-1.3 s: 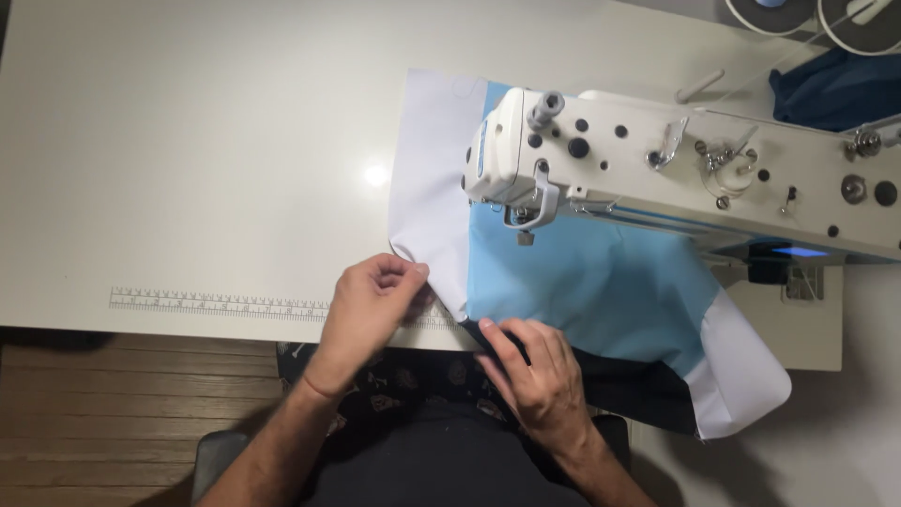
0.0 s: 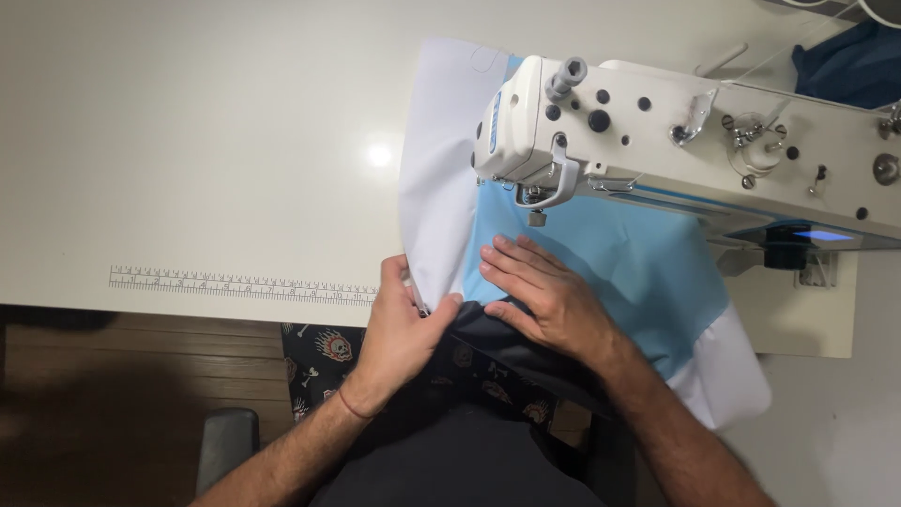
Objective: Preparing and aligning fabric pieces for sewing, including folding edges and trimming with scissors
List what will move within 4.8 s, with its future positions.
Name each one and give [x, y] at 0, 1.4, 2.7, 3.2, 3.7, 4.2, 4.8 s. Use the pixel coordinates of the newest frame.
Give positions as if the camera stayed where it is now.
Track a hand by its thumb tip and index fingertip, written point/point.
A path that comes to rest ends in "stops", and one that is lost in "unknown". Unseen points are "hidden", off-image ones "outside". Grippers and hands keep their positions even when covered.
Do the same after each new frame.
left hand: [457, 297]/[415, 261] [451, 289]/[456, 208] [473, 256]/[437, 230] [460, 265]/[444, 213] [455, 278]/[477, 230] [454, 285]/[456, 199] [454, 292]/[450, 190]
right hand: [480, 307]/[479, 269] [498, 281]/[483, 236] [491, 267]/[504, 237] [474, 241]/[511, 210] [477, 240]/[490, 192] [479, 247]/[500, 193] [478, 251]/[507, 194]

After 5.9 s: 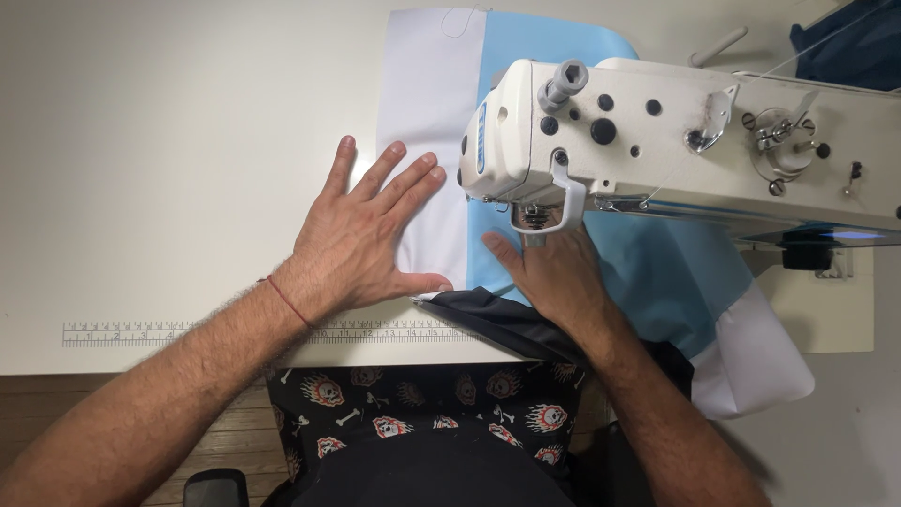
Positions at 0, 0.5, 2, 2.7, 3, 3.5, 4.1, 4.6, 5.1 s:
light blue, white and black fabric panel: [608, 237] [614, 234] [608, 232] [607, 225] [608, 226] [619, 229] [630, 229] stops
left hand: [459, 286]/[441, 175] [457, 271]/[442, 163] [442, 261]/[448, 208] [452, 263]/[448, 197] [451, 251]/[447, 186] [456, 235]/[452, 163] [465, 230]/[455, 145] [467, 227]/[451, 135] [440, 211]/[368, 106]
right hand: [482, 235]/[512, 192] [485, 217]/[509, 182] [492, 303]/[492, 241] [502, 298]/[496, 231] [500, 293]/[497, 220] [502, 275]/[502, 206] [497, 261]/[515, 198] [481, 261]/[483, 211] [477, 264]/[476, 201]

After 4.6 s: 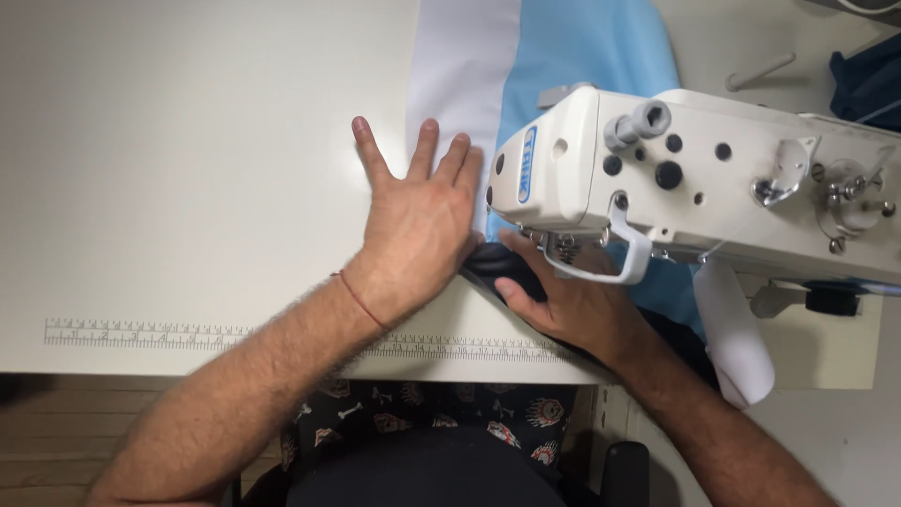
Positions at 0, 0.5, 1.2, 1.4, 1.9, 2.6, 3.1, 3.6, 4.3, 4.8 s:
light blue, white and black fabric panel: [659, 276] [666, 278] [652, 275] [646, 270] [635, 262] [642, 263] [638, 259] [633, 258] [621, 257] [612, 255]
left hand: [487, 245]/[478, 148] [461, 229]/[398, 118] [456, 217]/[403, 120] [450, 224]/[409, 123] [453, 228]/[447, 139] [455, 217]/[450, 132] [456, 208]/[457, 135] [459, 199]/[461, 127] [459, 206]/[457, 144] [453, 202]/[452, 144]
right hand: [499, 283]/[506, 233] [494, 286]/[500, 222] [504, 277]/[496, 223] [510, 277]/[497, 224] [511, 284]/[494, 226] [511, 277]/[492, 212] [512, 271]/[508, 222] [514, 266]/[517, 224] [579, 351]/[558, 320] [765, 355]/[795, 314]

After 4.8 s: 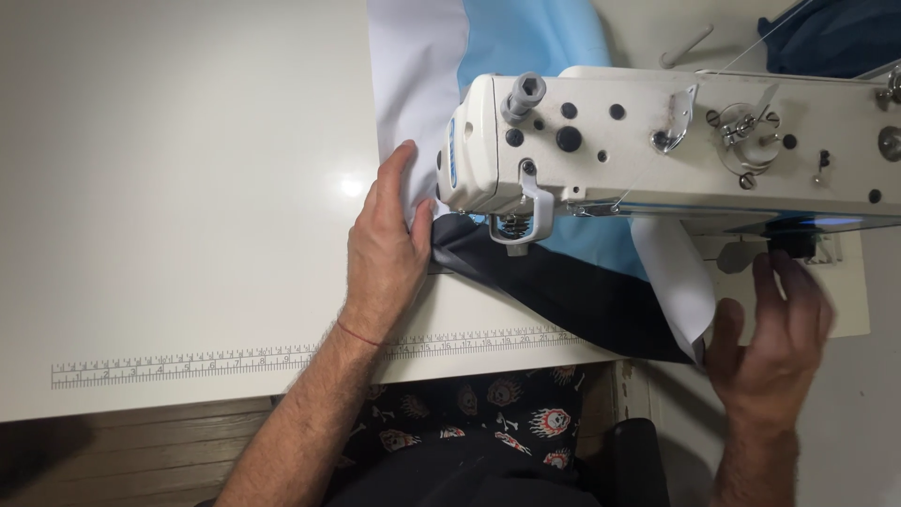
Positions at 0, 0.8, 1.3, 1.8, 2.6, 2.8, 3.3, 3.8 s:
light blue, white and black fabric panel: [574, 228] [582, 225] [581, 226] [597, 224] [467, 260] [367, 250] [352, 250] [349, 235]
left hand: [420, 202]/[409, 149] [430, 207]/[409, 154] [461, 225]/[431, 148] [466, 240]/[431, 147] [340, 317]/[314, 199] [236, 336]/[207, 207] [238, 277]/[259, 223] [323, 388]/[356, 262]
right hand: [739, 301]/[761, 258] [780, 344]/[761, 288] [513, 303]/[526, 256] [495, 259]/[516, 234] [398, 436]/[403, 342] outside/[419, 463] [487, 388]/[488, 329] [478, 372]/[487, 295]

